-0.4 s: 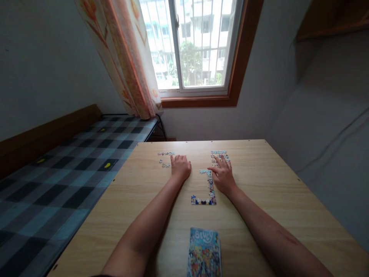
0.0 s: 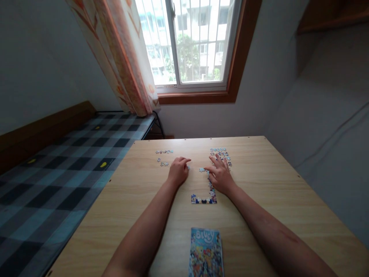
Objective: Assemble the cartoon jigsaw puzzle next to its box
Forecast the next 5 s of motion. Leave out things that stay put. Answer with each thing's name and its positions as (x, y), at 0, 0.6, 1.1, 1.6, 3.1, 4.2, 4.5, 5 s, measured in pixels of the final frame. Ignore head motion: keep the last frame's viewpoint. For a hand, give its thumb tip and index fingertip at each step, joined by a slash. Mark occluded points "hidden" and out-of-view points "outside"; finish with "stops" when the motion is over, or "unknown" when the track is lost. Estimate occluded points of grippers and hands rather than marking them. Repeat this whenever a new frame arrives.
light blue puzzle edge piece: (181, 159) (192, 169) (197, 170) stops
light blue puzzle corner piece: (171, 152) (171, 152) (171, 152) (171, 152) (173, 152) (187, 168) (184, 169) (190, 172)
left hand: (185, 166)/(191, 161) (190, 169)/(191, 169) (195, 170)/(196, 170) (196, 170)/(198, 169) (183, 158)/(180, 153) (186, 169)/(188, 167) (183, 169)/(186, 166) (189, 172)/(189, 171)
right hand: (211, 173)/(204, 170) (210, 175)/(203, 171) (209, 176)/(202, 172) (209, 175)/(202, 172) (213, 169)/(207, 164) (212, 175)/(203, 174) (207, 177)/(200, 170) (203, 178)/(198, 172)

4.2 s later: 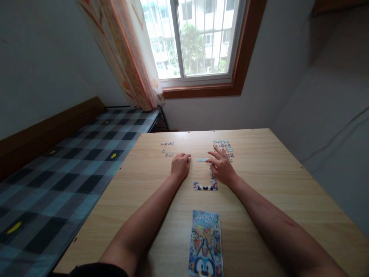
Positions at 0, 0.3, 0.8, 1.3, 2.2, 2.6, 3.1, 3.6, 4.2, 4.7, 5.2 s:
right hand: (213, 164)/(205, 163) (209, 166)/(202, 160) (205, 167)/(200, 162) (203, 168)/(200, 163) (215, 158)/(211, 157) stops

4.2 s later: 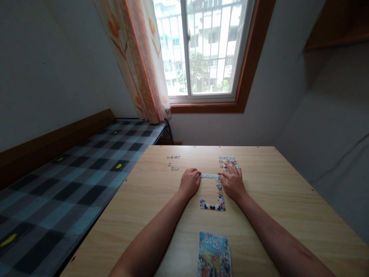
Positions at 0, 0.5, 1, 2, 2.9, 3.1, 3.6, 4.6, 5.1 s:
pale blue patterned puzzle piece: (178, 157) (178, 157) (178, 157) (178, 157) (178, 157) (178, 157) (178, 156) (188, 172) (195, 181)
left hand: (200, 176)/(202, 175) (199, 177)/(202, 175) (197, 177)/(199, 170) (195, 179)/(195, 171) (184, 181)/(189, 182) (184, 174)/(184, 168) (188, 164)/(180, 157) (198, 180)/(195, 183) (191, 178)/(194, 179)

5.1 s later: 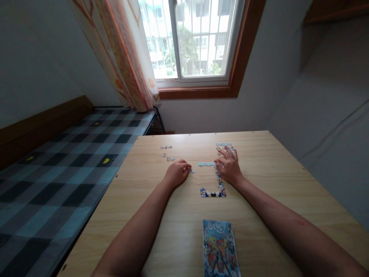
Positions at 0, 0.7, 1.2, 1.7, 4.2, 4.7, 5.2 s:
pale blue patterned puzzle piece: (191, 171) (193, 173) (199, 167) stops
left hand: (188, 168)/(191, 168) (189, 173)/(192, 173) (195, 170)/(197, 169) (196, 168)/(198, 167) (195, 163)/(199, 163) (194, 163)/(198, 162) (192, 161)/(195, 162)
right hand: (216, 161)/(215, 164) (207, 166)/(202, 163) stops

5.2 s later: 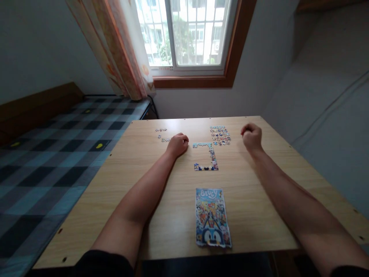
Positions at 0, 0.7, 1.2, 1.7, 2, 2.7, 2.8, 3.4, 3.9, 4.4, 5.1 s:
multicolored puzzle edge piece: (167, 141) (167, 141) (167, 141) (167, 141) (167, 141) hidden hidden hidden (189, 152) (185, 154) (188, 154)
left hand: (186, 142)/(189, 143) (185, 144)/(189, 144) (188, 146)/(192, 145) (150, 135)/(152, 132) (147, 138)/(149, 134) (164, 141)/(167, 140) (165, 141)/(168, 140) (172, 142)/(174, 143) (187, 151)/(191, 152) (181, 152)/(185, 151) (185, 155)/(187, 156)
right hand: (245, 130)/(244, 132) (233, 149)/(231, 150) (230, 151)/(230, 151) (230, 150)/(230, 151) (230, 149)/(230, 150) (231, 149)/(230, 150) (231, 148)/(230, 149) (230, 148)/(228, 150) (226, 149)/(222, 152) (224, 149)/(220, 152) (221, 149)/(217, 152)

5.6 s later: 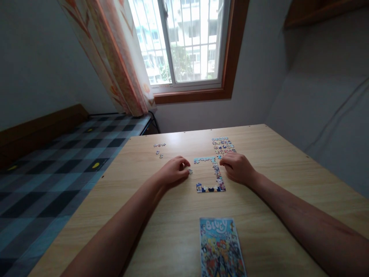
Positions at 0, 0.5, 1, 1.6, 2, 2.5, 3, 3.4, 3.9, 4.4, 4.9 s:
multicolored puzzle edge piece: (190, 172) (190, 171) (189, 172) (195, 164) (196, 163) (196, 163) stops
left hand: (187, 172)/(190, 169) (189, 173)/(190, 173) (186, 174)/(189, 172) (192, 167)/(194, 163) (194, 166)/(195, 163) (189, 165)/(196, 161) (190, 167)/(199, 165) (189, 160)/(194, 160) (190, 163)/(197, 164) (180, 158)/(184, 159) (156, 157)/(158, 156)

